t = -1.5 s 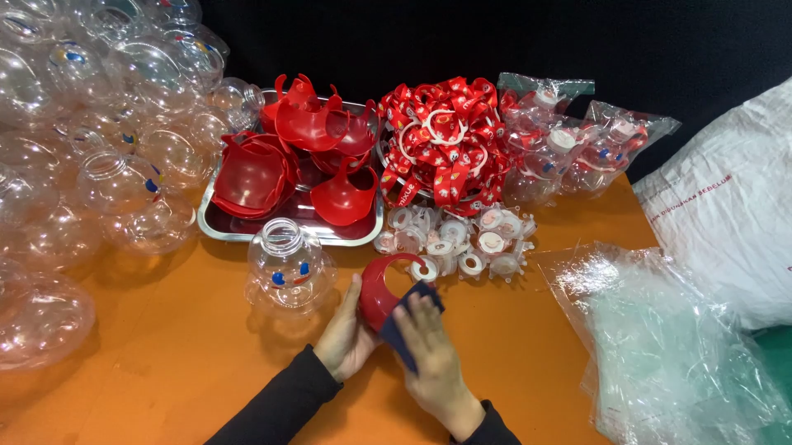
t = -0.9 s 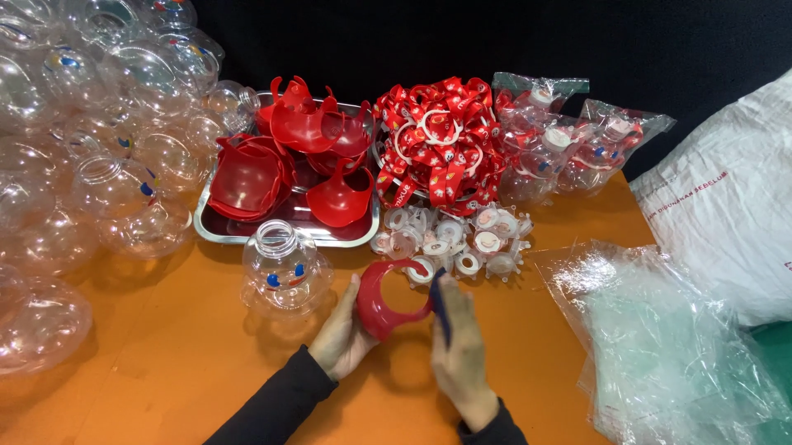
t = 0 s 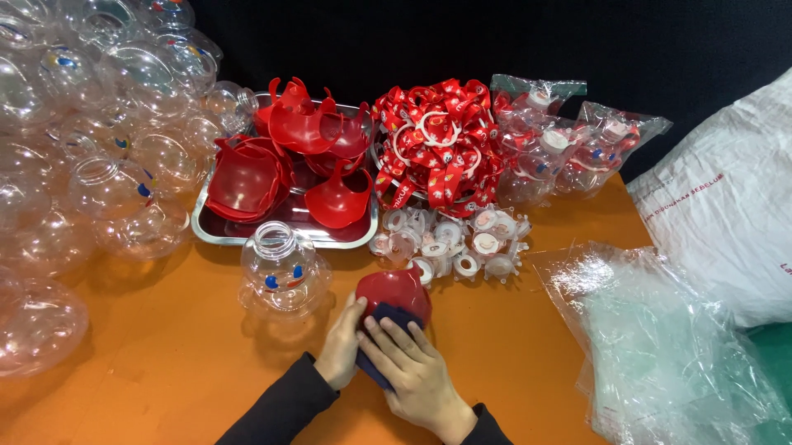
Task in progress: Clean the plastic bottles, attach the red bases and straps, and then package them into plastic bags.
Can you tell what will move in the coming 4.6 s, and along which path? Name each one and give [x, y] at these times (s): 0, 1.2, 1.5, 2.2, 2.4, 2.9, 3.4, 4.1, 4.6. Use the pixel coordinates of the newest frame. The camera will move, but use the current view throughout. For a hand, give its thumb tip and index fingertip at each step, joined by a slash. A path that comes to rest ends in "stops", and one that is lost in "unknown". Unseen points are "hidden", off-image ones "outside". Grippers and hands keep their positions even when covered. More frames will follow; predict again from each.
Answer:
red plastic base: [392, 298] [387, 306] [389, 306] [401, 344] [404, 344] [446, 286] [421, 237] [387, 266] [370, 274]
clear snowman-shaped bottle: [282, 272] [282, 272] [282, 272] [282, 272] [282, 272] [296, 264] [369, 330] [383, 338] [379, 331]
dark blue cloth: [386, 340] [471, 304] [479, 306] stops
left hand: [361, 299]/[379, 285] [356, 298]/[375, 281] [356, 293]/[379, 281] [405, 333]/[396, 316] [394, 335]/[379, 309] [331, 284]/[260, 231] [387, 365]/[351, 287] [395, 382]/[372, 297] [394, 369]/[365, 290]
right hand: [389, 372]/[360, 336] [469, 326]/[466, 279] [452, 312]/[473, 284] [434, 337]/[423, 341] [444, 332]/[433, 348] [463, 320]/[466, 296] [429, 263]/[436, 242] [412, 275]/[408, 299] [397, 285]/[396, 303]

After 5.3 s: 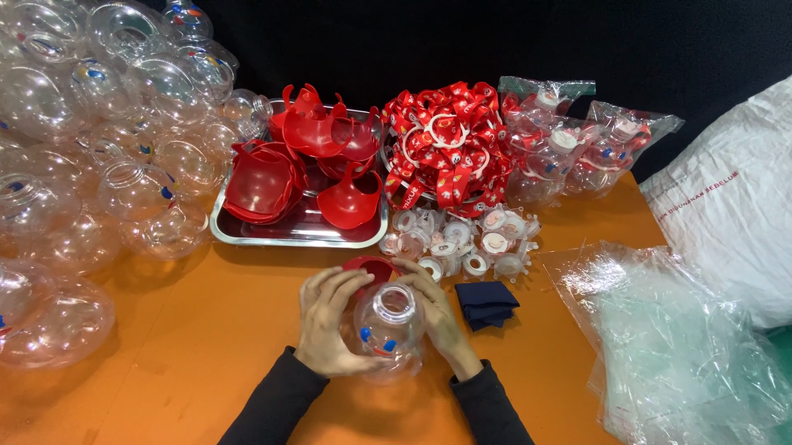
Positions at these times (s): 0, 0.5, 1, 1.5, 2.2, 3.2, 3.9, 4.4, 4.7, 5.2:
red plastic base: [370, 273] [370, 276] [377, 281] [376, 277] [375, 276] [381, 284] [380, 284] [388, 280] stops
left hand: [395, 362]/[369, 280] [394, 367]/[376, 291] [396, 375]/[380, 296] [390, 361]/[372, 288] [399, 358]/[370, 288] [397, 365]/[366, 301] [394, 354]/[366, 305] [395, 369]/[369, 314] stops
right hand: [405, 289]/[389, 290] [403, 293]/[385, 285] [431, 277]/[398, 292] [422, 273]/[395, 281] [426, 279]/[388, 280] [416, 277]/[402, 286] [406, 286]/[394, 265] [419, 293]/[405, 267] [422, 298]/[408, 268] [426, 298]/[411, 269]

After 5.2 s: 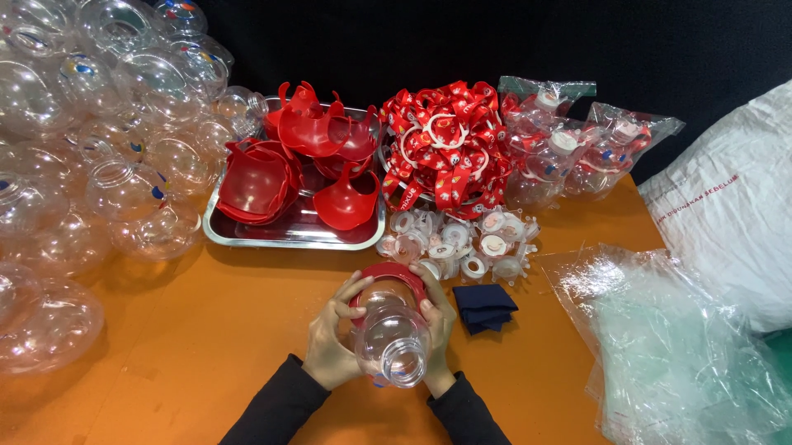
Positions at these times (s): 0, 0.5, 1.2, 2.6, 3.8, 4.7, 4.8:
red plastic base: [389, 278] [389, 278] [375, 295] [377, 301] [386, 276] stops
clear snowman-shaped bottle: [392, 336] [392, 333] [377, 302] [372, 306] [387, 274] [389, 282] [387, 283]
left hand: [396, 355]/[363, 318] [396, 352]/[361, 316] [394, 336]/[349, 269] [390, 334]/[358, 275] [386, 323]/[355, 254] [393, 341]/[359, 251] [391, 335]/[357, 255]
right hand: [425, 301]/[411, 272] [427, 303]/[413, 273] [415, 293]/[399, 275] [414, 297]/[402, 265] [378, 316]/[404, 251] stops

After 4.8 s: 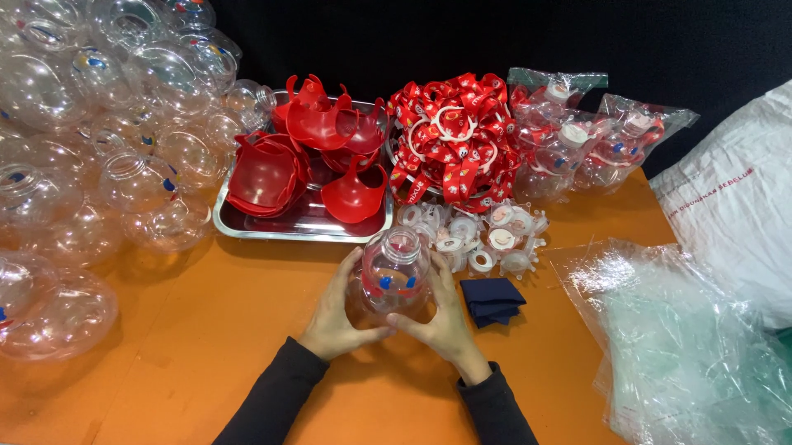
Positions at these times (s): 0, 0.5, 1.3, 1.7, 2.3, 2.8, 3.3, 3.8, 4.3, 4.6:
clear cap with white top: [501, 240] [501, 240] [498, 242] [517, 241] [469, 255] [420, 228] [399, 250] [399, 250] [400, 259] [400, 258]
left hand: [397, 332]/[363, 250] [393, 331]/[358, 254] [389, 321]/[351, 245] [394, 264]/[360, 198] [415, 296]/[385, 229] [412, 290]/[385, 238] [412, 285]/[388, 237] [405, 283]/[389, 236] [408, 289]/[399, 243] [407, 291]/[395, 242]
right hand: [388, 318]/[412, 252] [417, 301]/[420, 258] [494, 257]/[496, 256] [516, 251]/[517, 250] [485, 254]/[485, 242] [430, 239]/[428, 226] [399, 268]/[392, 251] [390, 267]/[395, 251] [403, 279]/[405, 258] [400, 278]/[400, 261]

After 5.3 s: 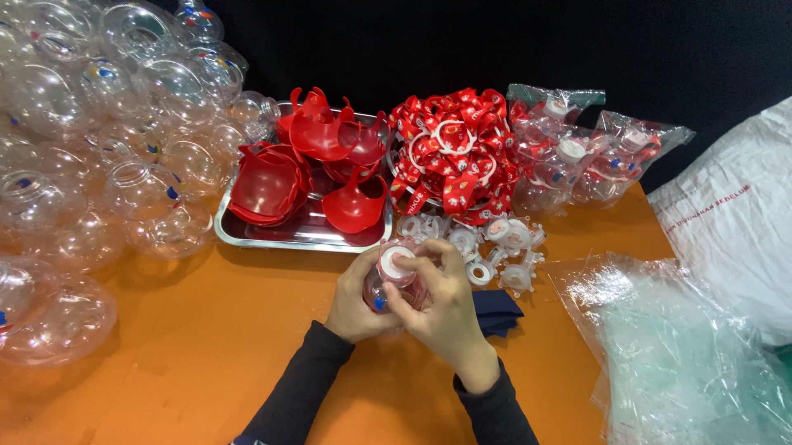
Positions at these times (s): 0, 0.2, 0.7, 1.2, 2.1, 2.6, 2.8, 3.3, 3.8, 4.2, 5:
red plastic base: [391, 289] [398, 295] [397, 294] [398, 293] [400, 295] [397, 295] [401, 295] [394, 291] [395, 291] [404, 301] [406, 302]
clear snowman-shaped bottle: [389, 293] [395, 298] [395, 298] [397, 297] [399, 299] [396, 299] [401, 299] [394, 296] [398, 294] [405, 302] [407, 304]
dark blue cloth: [496, 311] [496, 311] [496, 311] [496, 311] [496, 311] [496, 311] [496, 311] [496, 311] [496, 311] [474, 307] [483, 281]
clear cap with white top: [397, 262] [408, 268] [409, 268] [408, 267] [411, 268] [413, 268] [411, 269] [408, 265] [402, 256] [412, 269] [415, 273]
left hand: [418, 311]/[395, 251] [424, 317]/[405, 255] [421, 315]/[402, 256] [418, 309]/[403, 252] [430, 317]/[403, 255] [429, 319]/[406, 257] [427, 318]/[403, 257] [430, 316]/[396, 248] [426, 312]/[391, 245] [433, 325]/[399, 254] [419, 317]/[399, 252]
right hand: [390, 283]/[397, 264] [397, 286]/[400, 255] [386, 274]/[411, 263] [411, 286]/[404, 256] [413, 287]/[400, 265] [392, 280]/[404, 269] [393, 292]/[417, 235] [395, 286]/[410, 248] [490, 283]/[496, 259] [461, 323]/[476, 294] [491, 290]/[498, 273]

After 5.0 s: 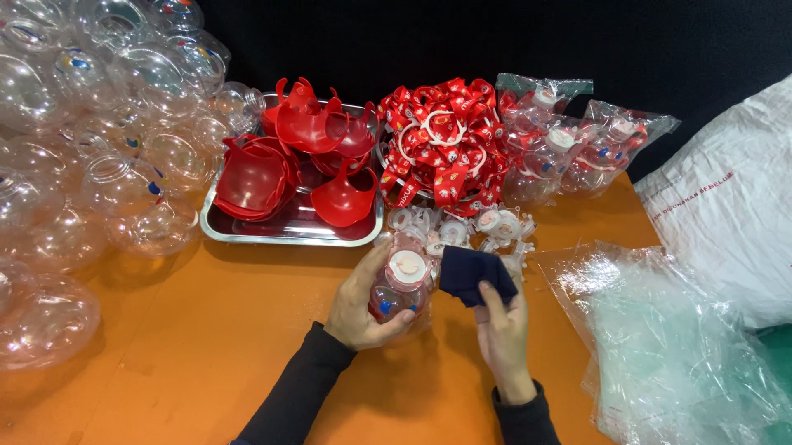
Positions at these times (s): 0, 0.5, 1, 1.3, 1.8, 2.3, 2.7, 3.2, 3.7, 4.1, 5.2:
red plastic base: [398, 297] [397, 298] [393, 294] [384, 290] [395, 295] [398, 302] [405, 306] [400, 300] [385, 298] [393, 297] [382, 297]
clear snowman-shaped bottle: [400, 299] [397, 300] [394, 295] [384, 291] [398, 299] [401, 306] [410, 309] [402, 304] [390, 303] [397, 301] [387, 301]
dark blue cloth: [475, 274] [435, 286] [425, 282] [408, 304] [418, 248] [422, 253] [399, 267] [439, 250] [402, 281] [468, 263] [408, 278]
clear cap with white top: [407, 267] [408, 269] [405, 262] [391, 258] [407, 273] [414, 280] [429, 286] [415, 276] [411, 274] [407, 272] hidden
left hand: [411, 311]/[390, 246] [415, 311]/[395, 254] [409, 307]/[392, 246] [398, 301]/[381, 247] [417, 323]/[393, 263] [422, 332]/[389, 247] [426, 337]/[393, 252] [420, 327]/[388, 245] [414, 320]/[394, 252] [416, 322]/[387, 251] [409, 317]/[386, 250]
right hand: [483, 282]/[490, 265] [434, 291]/[422, 269] [427, 291]/[433, 255] [413, 317]/[414, 279] [430, 266]/[439, 244] [448, 258]/[441, 247] [414, 247]/[410, 252] [467, 229]/[453, 223] [418, 305]/[400, 271] [514, 262]/[486, 240] [410, 304]/[389, 268]

